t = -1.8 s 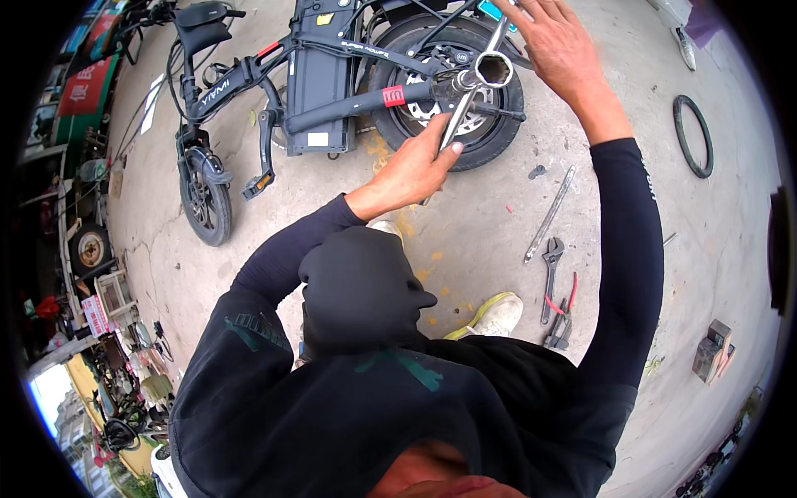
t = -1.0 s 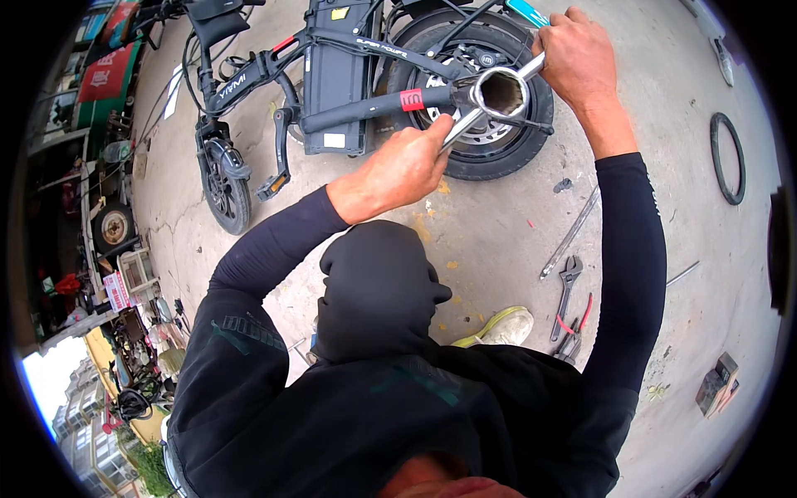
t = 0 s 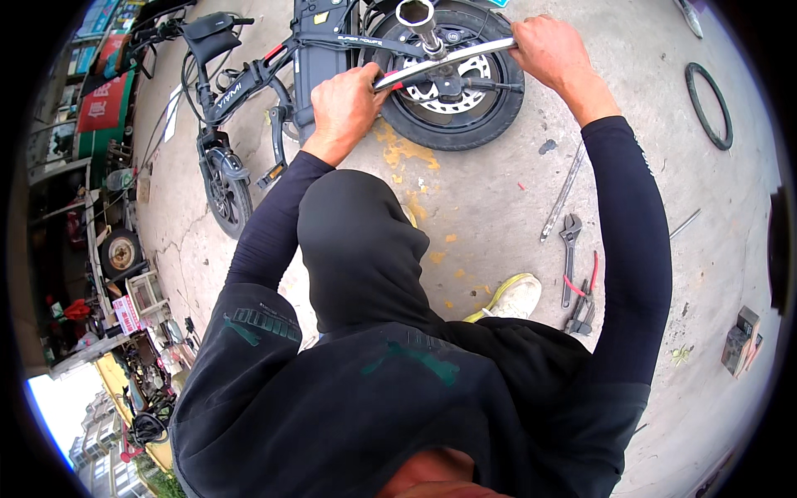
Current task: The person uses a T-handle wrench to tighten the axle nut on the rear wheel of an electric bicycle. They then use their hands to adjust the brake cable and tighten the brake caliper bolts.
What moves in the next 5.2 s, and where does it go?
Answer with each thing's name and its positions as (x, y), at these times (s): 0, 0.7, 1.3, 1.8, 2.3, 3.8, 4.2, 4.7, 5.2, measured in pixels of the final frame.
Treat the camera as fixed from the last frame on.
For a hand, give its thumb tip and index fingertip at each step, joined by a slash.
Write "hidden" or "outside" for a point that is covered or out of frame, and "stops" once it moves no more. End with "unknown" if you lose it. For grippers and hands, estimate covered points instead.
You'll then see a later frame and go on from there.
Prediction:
left hand: (387, 86)/(377, 79) (377, 74)/(371, 65) (386, 40)/(371, 33) (391, 16)/(373, 12) (391, 6)/(377, 4) (361, 9)/(354, 12) (353, 24)/(341, 30) (362, 46)/(341, 53) (387, 19)/(363, 25)
right hand: (513, 45)/(525, 39) (482, 79)/(528, 81) (482, 109)/(515, 122) (468, 120)/(502, 150) (463, 129)/(491, 152) (479, 120)/(498, 130) (497, 93)/(517, 97) (500, 97)/(521, 99) (471, 123)/(502, 139)

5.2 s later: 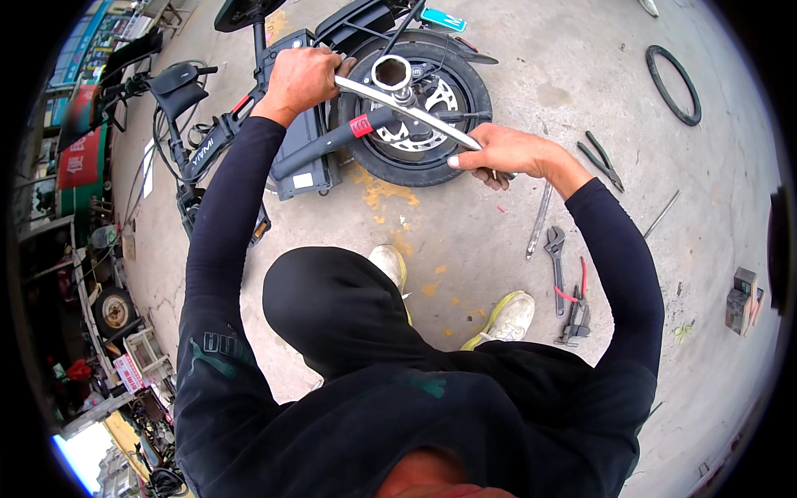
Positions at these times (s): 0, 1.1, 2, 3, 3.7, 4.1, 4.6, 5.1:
chrome cross socket wrench: (401, 100) (387, 126) (375, 123) (379, 101) (384, 111) (365, 111) (354, 123) (360, 141)
left hand: (350, 63)/(327, 71) (359, 53)/(339, 53) (403, 31)/(381, 25) (337, 39)/(322, 39) (324, 97)/(309, 97) (326, 78)/(308, 83) (323, 87)/(303, 91) (323, 85)/(305, 89)
right hand: (446, 161)/(478, 172) (420, 196)/(446, 216) (362, 192)/(372, 223) (407, 173)/(422, 186) (446, 157)/(466, 151) (417, 165)/(433, 175) (415, 174)/(444, 189) (427, 202)/(443, 215)

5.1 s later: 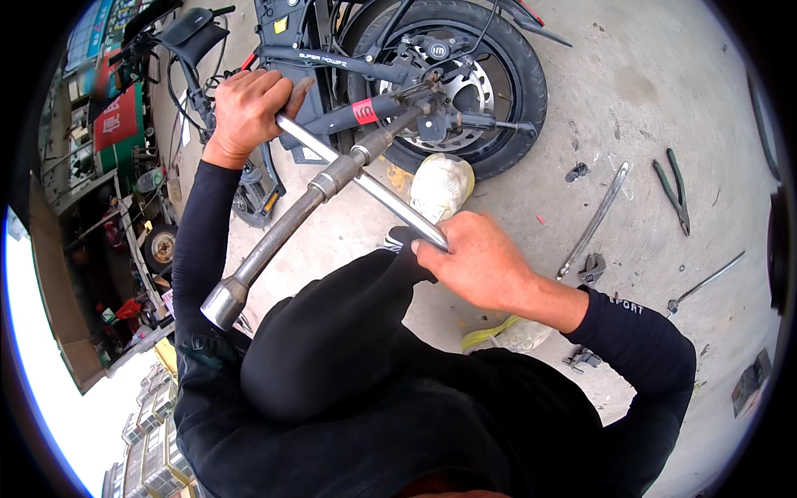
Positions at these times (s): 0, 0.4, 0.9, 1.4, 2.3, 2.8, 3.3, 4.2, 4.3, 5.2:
chrome cross socket wrench: (342, 168) (344, 185) (333, 179) (322, 176) (328, 153) (340, 118) (336, 150) (361, 194) (362, 196) (348, 195)
left hand: (300, 83)/(275, 98) (297, 95)/(278, 96) (303, 62)/(285, 58) (311, 41)/(293, 33) (304, 42)/(279, 39) (296, 124)/(277, 131) (294, 94)/(269, 117) (301, 120)/(275, 139) (301, 119)/(275, 139) (289, 110)/(270, 120)
right hand: (422, 250)/(443, 259) (409, 259)/(428, 274) (379, 259)/(397, 278) (350, 254)/(370, 274) (362, 234)/(387, 253) (475, 143)/(498, 113) (451, 215)/(469, 212) (436, 255)/(481, 276) (437, 255)/(479, 276) (417, 263)/(445, 283)

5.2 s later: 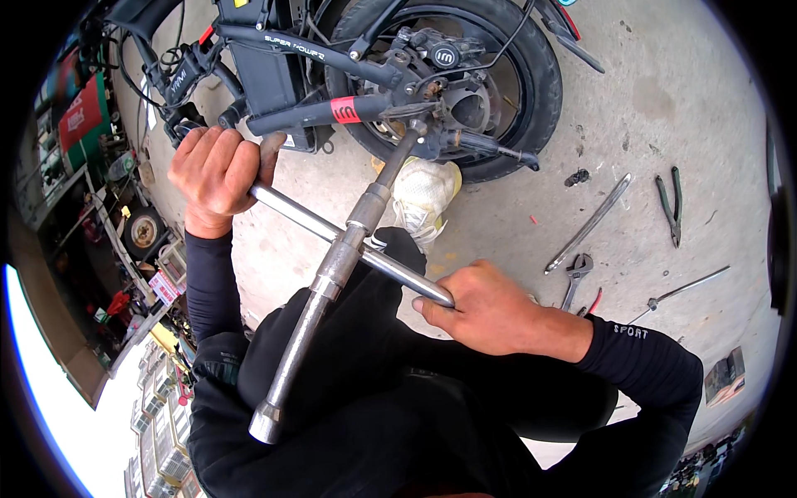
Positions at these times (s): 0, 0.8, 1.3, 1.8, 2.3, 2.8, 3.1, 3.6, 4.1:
chrome cross socket wrench: (347, 245) (334, 203) (299, 149) (310, 156) (296, 210) (312, 227) (322, 211) (327, 149) (327, 162)
left hand: (263, 137)/(241, 155) (253, 84)/(237, 104) (274, 88)/(188, 81) (264, 138)/(299, 107) (246, 183)/(279, 178) (256, 205)/(290, 194) (281, 186)/(311, 180) (198, 137)/(206, 115) (190, 61)/(212, 64)
right hand: (421, 305)/(447, 317) (406, 272)/(430, 247) (326, 188)/(357, 158) (326, 188)/(361, 156) (334, 231)/(334, 207) (353, 237)/(347, 220) (365, 216)/(354, 189) (335, 189)/(362, 159) (419, 260)/(445, 261)

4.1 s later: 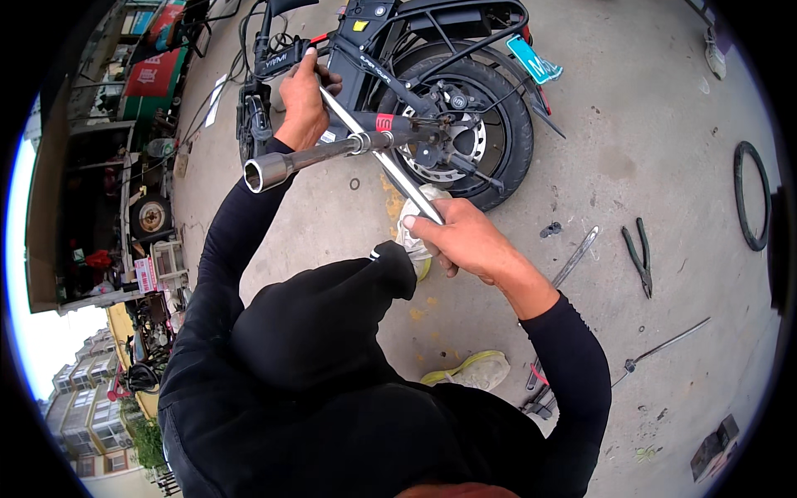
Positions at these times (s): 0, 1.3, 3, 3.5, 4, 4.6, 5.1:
chrome cross socket wrench: (369, 142) (370, 154) (583, 320) (586, 436) (571, 422) stops
left hand: (312, 52)/(320, 63) (287, 54)/(294, 88) (484, 108)/(488, 90) (477, 363)/(466, 340) (388, 161)/(388, 166) (466, 326)/(469, 322) (394, 144)/(401, 145)
right hand: (411, 223)/(430, 241) (400, 260)/(409, 283) (528, 367)/(527, 381) (546, 446)/(540, 446) (550, 428)/(549, 432) (509, 323)/(518, 323) (508, 330)/(516, 330)

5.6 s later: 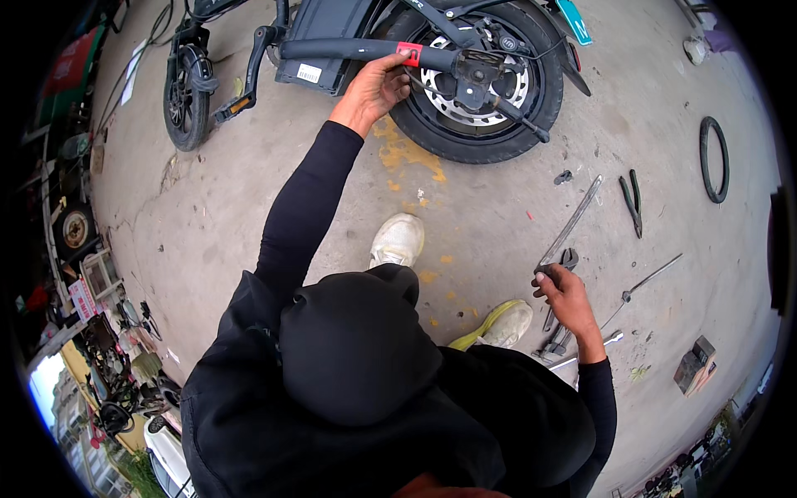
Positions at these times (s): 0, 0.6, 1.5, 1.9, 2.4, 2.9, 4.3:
hex key set in black holder: (554, 346) (554, 346) (554, 346) (554, 346) (554, 346) (556, 343) (537, 334)
left hand: (404, 49)/(404, 58) (386, 52)/(388, 55) (364, 42)/(374, 48) (362, 37)/(375, 45) (324, 31)/(335, 42) (499, 24)/(487, 25) (506, 160)/(507, 160)
right hand: (535, 277)/(536, 276) (468, 147)/(460, 162) (524, 311)/(514, 300) (458, 314)/(434, 316) (508, 315)/(518, 320) (543, 356)/(543, 354) (532, 334)/(531, 340)

